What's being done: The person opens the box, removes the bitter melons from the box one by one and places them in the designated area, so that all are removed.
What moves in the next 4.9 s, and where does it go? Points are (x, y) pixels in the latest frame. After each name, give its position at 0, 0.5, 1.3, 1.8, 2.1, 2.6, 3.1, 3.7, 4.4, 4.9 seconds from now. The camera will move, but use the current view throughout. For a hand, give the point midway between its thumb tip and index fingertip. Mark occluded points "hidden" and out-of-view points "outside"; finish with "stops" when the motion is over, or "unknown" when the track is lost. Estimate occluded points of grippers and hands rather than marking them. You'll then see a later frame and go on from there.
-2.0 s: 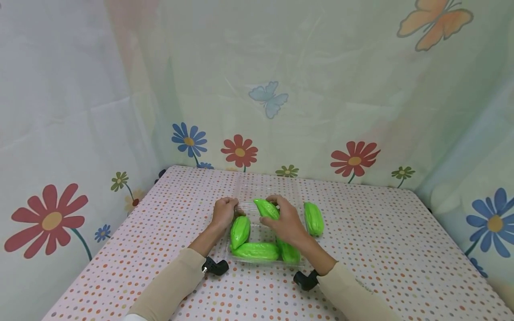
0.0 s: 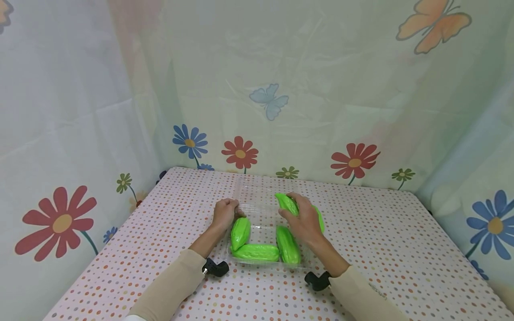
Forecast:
green bitter melon: (288, 206) (293, 204) (304, 201) (310, 200) (315, 200) (321, 201) (325, 201) (331, 207) (331, 211) (330, 212)
right hand: (295, 201) (299, 198) (310, 196) (318, 194) (322, 193) (328, 194) (333, 195) (340, 201) (341, 205) (342, 205)

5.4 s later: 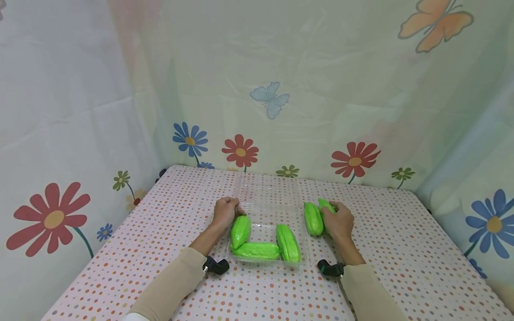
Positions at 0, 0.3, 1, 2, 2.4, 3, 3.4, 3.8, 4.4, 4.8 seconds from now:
right hand: (341, 205) (341, 205) (342, 205) (344, 198) (338, 195) (328, 193) (323, 195) (317, 195) (308, 200) (303, 204)

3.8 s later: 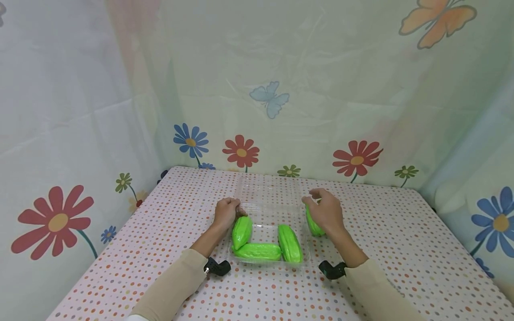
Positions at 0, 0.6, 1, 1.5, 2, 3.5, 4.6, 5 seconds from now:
right hand: (319, 194) (310, 200) (304, 204) (297, 211) (293, 217) (293, 228) (290, 240) (289, 241)

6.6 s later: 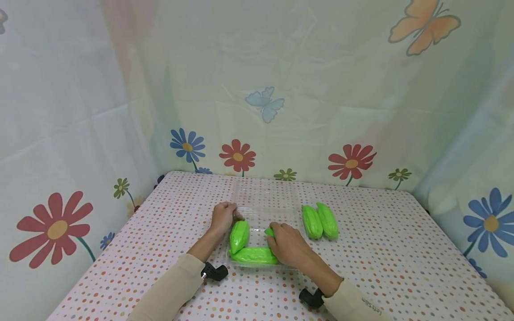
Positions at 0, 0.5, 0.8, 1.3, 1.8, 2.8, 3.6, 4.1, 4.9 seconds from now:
green bitter melon: (277, 241) (277, 238) (275, 235) (277, 226) (279, 222) (286, 215) (294, 210) (300, 207) (315, 206)
right hand: (281, 233) (281, 228) (280, 227) (282, 218) (284, 215) (292, 209) (300, 203) (308, 200) (323, 199)

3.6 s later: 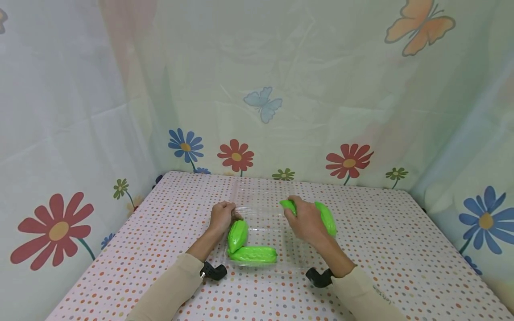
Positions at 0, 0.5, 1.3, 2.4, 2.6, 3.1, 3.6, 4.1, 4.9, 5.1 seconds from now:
green bitter melon: (292, 210) (299, 207) (313, 205) (333, 205) (335, 205) (337, 207) (338, 209) (338, 211) (338, 218) (338, 218)
right hand: (298, 202) (306, 200) (322, 198) (342, 197) (343, 198) (347, 199) (348, 201) (347, 203) stops

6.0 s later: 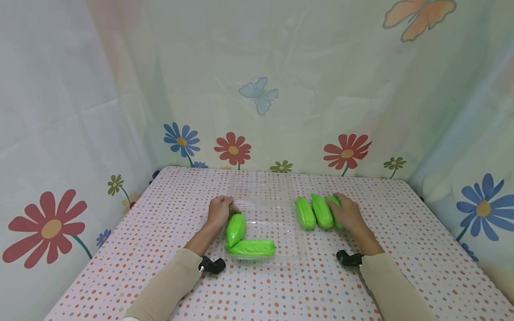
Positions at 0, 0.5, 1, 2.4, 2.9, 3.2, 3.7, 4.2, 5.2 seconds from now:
right hand: (343, 196) (345, 196) (349, 191) (328, 178) (303, 181) (294, 184) (289, 188) (277, 199) (255, 215)

